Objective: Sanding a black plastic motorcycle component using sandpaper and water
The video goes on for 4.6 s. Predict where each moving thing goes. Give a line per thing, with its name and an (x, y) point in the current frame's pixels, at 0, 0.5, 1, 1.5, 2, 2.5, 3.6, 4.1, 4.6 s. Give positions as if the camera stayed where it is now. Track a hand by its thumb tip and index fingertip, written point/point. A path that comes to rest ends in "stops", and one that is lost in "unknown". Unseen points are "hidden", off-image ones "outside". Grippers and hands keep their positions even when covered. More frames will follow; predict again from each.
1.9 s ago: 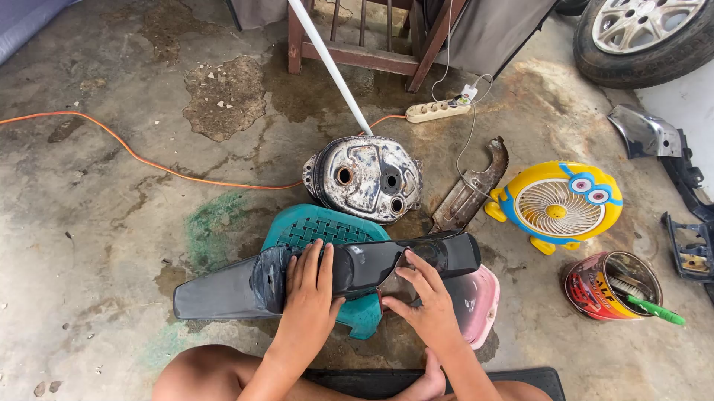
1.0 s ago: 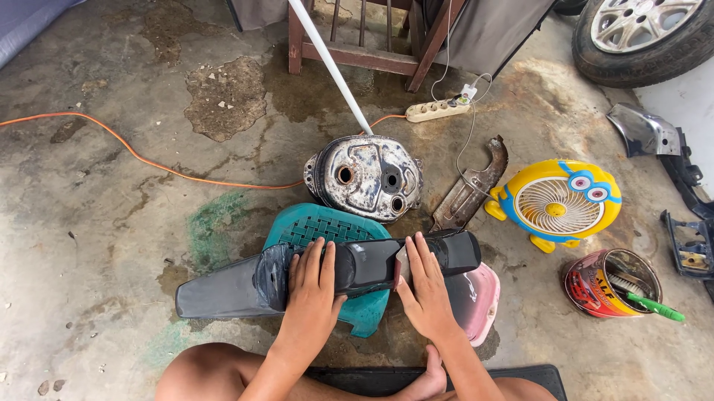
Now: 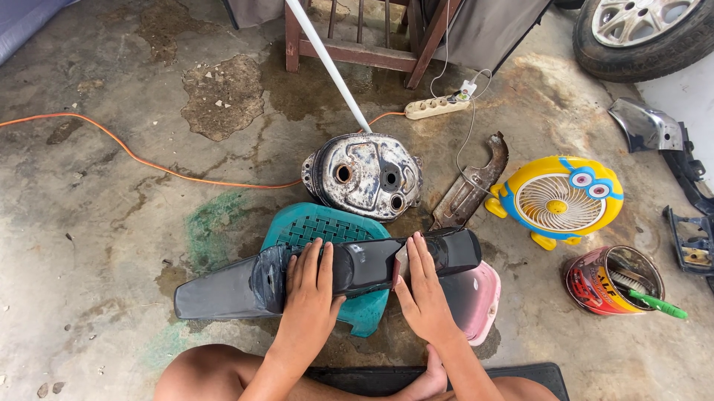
folded piece of sandpaper: (400, 264) (401, 264) (401, 263) (386, 269) (419, 254) (435, 252) (429, 252) stops
right hand: (398, 276)/(409, 239) (399, 276)/(409, 239) (399, 276)/(410, 239) (388, 283)/(396, 242) (423, 256)/(426, 230) (445, 252)/(437, 234) (434, 256)/(434, 234) stops

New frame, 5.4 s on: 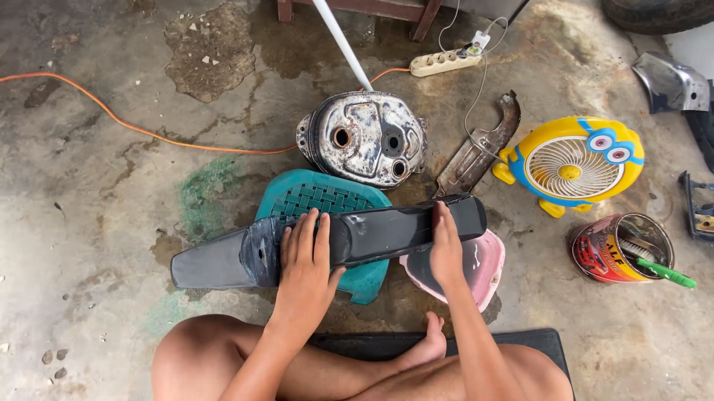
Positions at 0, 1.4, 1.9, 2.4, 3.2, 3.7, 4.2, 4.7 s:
folded piece of sandpaper: (435, 219) (398, 233) (409, 223) (407, 224) (425, 216) (411, 220) (406, 224) (383, 230)
left hand: (340, 268)/(326, 217) (417, 371)/(354, 353) unknown
right hand: (445, 219)/(441, 203) (389, 247)/(401, 210) (397, 231)/(410, 201) (395, 237)/(410, 206) (419, 225)/(421, 205) (408, 228)/(417, 202) (401, 234)/(398, 217) (385, 241)/(387, 209)

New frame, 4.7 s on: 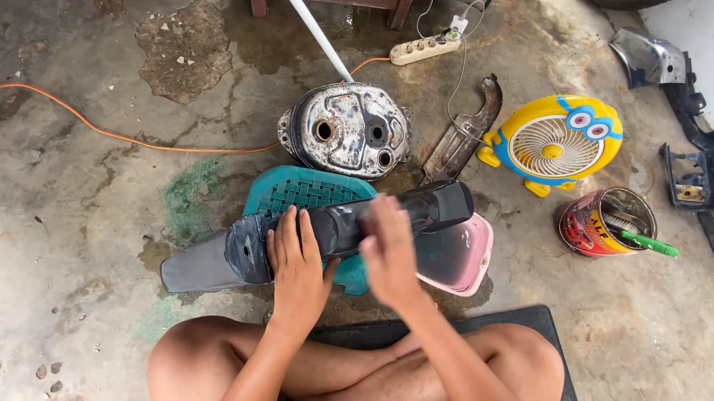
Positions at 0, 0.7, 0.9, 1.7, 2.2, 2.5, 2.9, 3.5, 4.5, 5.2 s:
black plastic motorcycle fender: (318, 236) (318, 239) (318, 241) (318, 245) (316, 246) (312, 246) (316, 247) (311, 253) (302, 250) (318, 240)
folded piece of sandpaper: (368, 224) (398, 207) (329, 248) (329, 266) (354, 237) (335, 260) (354, 249) (329, 269) (339, 256) (372, 232)
left hand: (335, 258)/(303, 215) (335, 265)/(305, 223) (320, 267)/(305, 227) (316, 268)/(307, 235) (316, 270)/(307, 232) (314, 270)/(307, 232) (316, 274)/(309, 235) (313, 291)/(293, 241) (327, 270)/(291, 218) (328, 273)/(290, 212)
right hand: (371, 235)/(371, 202) (388, 221)/(381, 202) (340, 263)/(330, 220) (335, 272)/(325, 231) (356, 249)/(352, 243) (351, 277)/(339, 240) (343, 264)/(346, 217) (327, 298)/(322, 241) (336, 296)/(350, 223) (356, 263)/(376, 205)

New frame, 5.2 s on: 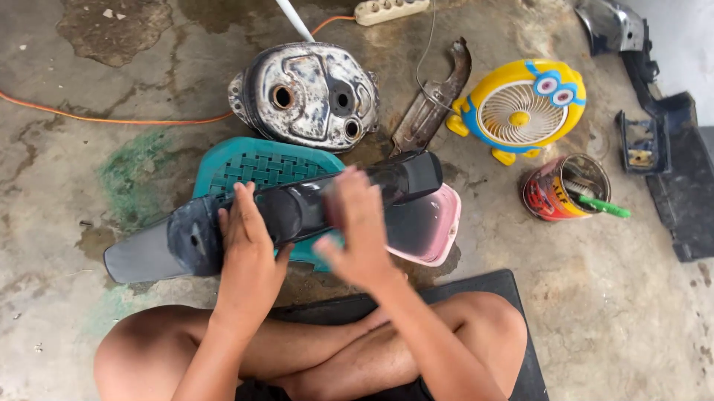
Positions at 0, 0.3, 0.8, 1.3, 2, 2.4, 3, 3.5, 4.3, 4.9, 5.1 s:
black plastic motorcycle fender: (277, 216) (296, 212) (312, 212) (302, 214) (285, 219) (286, 218) (282, 221) (280, 227) stops
folded piece of sandpaper: (335, 205) (353, 190) (306, 218) (333, 193) (297, 230) (305, 212) (311, 213) (335, 197) (335, 208) (337, 200) (364, 186)
left hand: (290, 251)/(241, 187) (288, 246)/(238, 189) (293, 250)/(241, 201) (292, 255)/(246, 205) (288, 259)/(251, 207) stops
right hand: (318, 239)/(338, 176) (329, 222)/(348, 165) (313, 241)/(302, 199) (338, 217)/(311, 193) (310, 245)/(290, 211) (314, 239)/(293, 209) (321, 233)/(301, 202) (336, 213)/(323, 186) (323, 248)/(339, 179) (328, 240)/(334, 179) (350, 211)/(360, 167)

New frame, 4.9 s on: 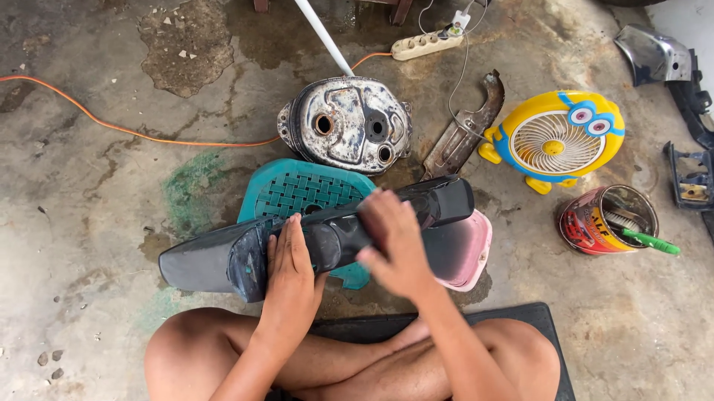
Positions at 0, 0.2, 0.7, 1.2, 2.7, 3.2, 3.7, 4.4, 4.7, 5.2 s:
folded piece of sandpaper: (370, 218) (397, 207) (366, 229) (367, 227) (357, 229) (343, 247) (356, 230) (358, 228) (397, 204) (397, 206)
right hand: (361, 254)/(369, 199) (382, 229)/(394, 190) (355, 262)/(372, 202) (355, 256)/(365, 204) (346, 267)/(361, 207) (337, 284)/(345, 218) (350, 262)/(354, 211) (344, 269)/(359, 208) (388, 222)/(395, 188) (385, 225)/(395, 190)

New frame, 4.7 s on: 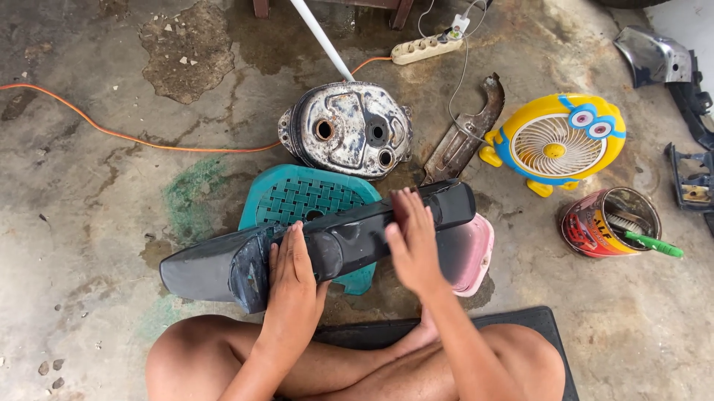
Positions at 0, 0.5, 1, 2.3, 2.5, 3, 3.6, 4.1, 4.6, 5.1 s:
folded piece of sandpaper: (398, 209) (399, 211) (400, 210) (388, 216) (385, 223) (384, 223) (338, 248) (348, 241) (356, 242) (356, 249)
right hand: (389, 228)/(396, 194) (386, 231)/(396, 196) (390, 227)/(396, 195) (380, 241)/(378, 207) (373, 251)/(387, 203) (376, 250)/(387, 204) (338, 294)/(347, 222) (349, 284)/(359, 216) (352, 285)/(359, 223) (353, 281)/(360, 230)

